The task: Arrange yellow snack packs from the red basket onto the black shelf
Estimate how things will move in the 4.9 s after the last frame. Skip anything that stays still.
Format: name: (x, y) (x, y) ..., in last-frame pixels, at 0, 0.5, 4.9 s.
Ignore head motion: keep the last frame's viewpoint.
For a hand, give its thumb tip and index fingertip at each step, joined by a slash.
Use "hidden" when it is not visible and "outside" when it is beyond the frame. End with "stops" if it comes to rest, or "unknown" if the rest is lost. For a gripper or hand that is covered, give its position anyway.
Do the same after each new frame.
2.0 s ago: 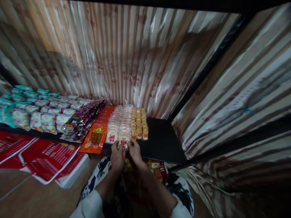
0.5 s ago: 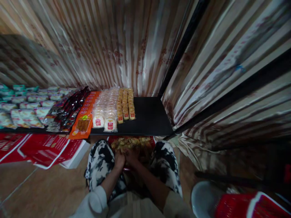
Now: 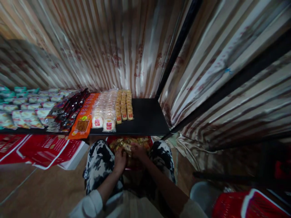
yellow snack pack: (127, 147) (134, 143) (133, 95)
left hand: (123, 152)/(124, 147) (132, 143)/(129, 140) (124, 143)/(123, 141)
right hand: (131, 148)/(129, 145) (139, 142)/(138, 137) (126, 146)/(121, 142)

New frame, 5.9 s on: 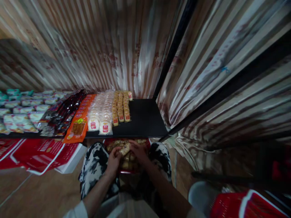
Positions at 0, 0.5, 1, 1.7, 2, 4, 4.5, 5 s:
yellow snack pack: (125, 149) (131, 145) (130, 140) (131, 135) (135, 131) hidden (131, 97) (131, 97)
left hand: (122, 153)/(122, 149) (128, 155)/(130, 145) (126, 144)/(125, 141) (128, 131)/(128, 134) (137, 123)/(135, 126) unknown
right hand: (130, 146)/(128, 142) (136, 142)/(134, 140) (137, 137)/(133, 138) (138, 137)/(137, 134) (139, 129)/(138, 124) unknown

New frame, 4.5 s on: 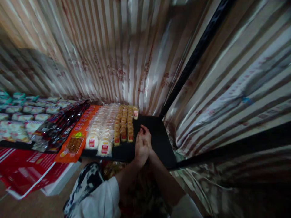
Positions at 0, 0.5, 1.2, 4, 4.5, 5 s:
left hand: (145, 139)/(143, 130) (123, 185)/(127, 177) (111, 175)/(115, 170) (142, 120)/(142, 116) (146, 120)/(144, 115) (142, 152)/(142, 143)
right hand: (141, 131)/(139, 126) (128, 181)/(122, 174) (126, 181)/(123, 176) (138, 121)/(138, 115) (139, 121)/(139, 114) (141, 146)/(138, 138)

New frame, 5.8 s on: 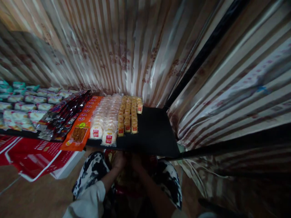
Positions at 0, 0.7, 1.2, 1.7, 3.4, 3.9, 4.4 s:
yellow snack pack: hidden hidden (127, 160) (136, 151) (140, 112) stops

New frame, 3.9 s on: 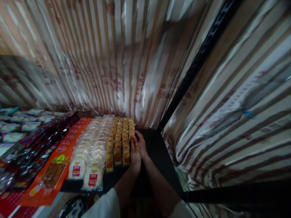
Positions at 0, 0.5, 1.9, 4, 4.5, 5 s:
left hand: (136, 144)/(132, 140) (142, 168)/(138, 156) (105, 215)/(113, 206) (139, 151)/(134, 143) (137, 151)/(134, 145) (139, 167)/(136, 156)
right hand: (135, 137)/(134, 132) (139, 153)/(139, 146) outside/(110, 210) (134, 145)/(132, 138) (135, 146)/(132, 140) (136, 160)/(134, 150)

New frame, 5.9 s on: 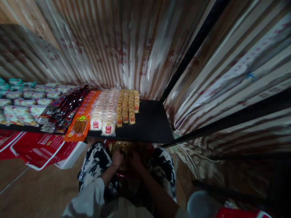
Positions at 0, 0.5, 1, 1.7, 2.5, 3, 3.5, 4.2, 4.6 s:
yellow snack pack: hidden hidden (127, 150) (134, 148) (135, 144) (136, 144) (140, 143) (140, 132) (144, 117)
left hand: (121, 153)/(123, 148) (123, 153)/(125, 147) (126, 151)/(127, 146) (130, 155)/(129, 148) (132, 155)/(130, 141) (129, 152)/(132, 143) (136, 147)/(135, 140) (141, 138)/(138, 137) (144, 127)/(142, 127)
right hand: (131, 154)/(128, 149) (130, 155)/(127, 149) (132, 150)/(131, 145) (137, 145)/(137, 143) (140, 142)/(140, 139) (141, 144)/(140, 137) (147, 146)/(144, 140) (145, 136)/(143, 132) (145, 119)/(147, 115)

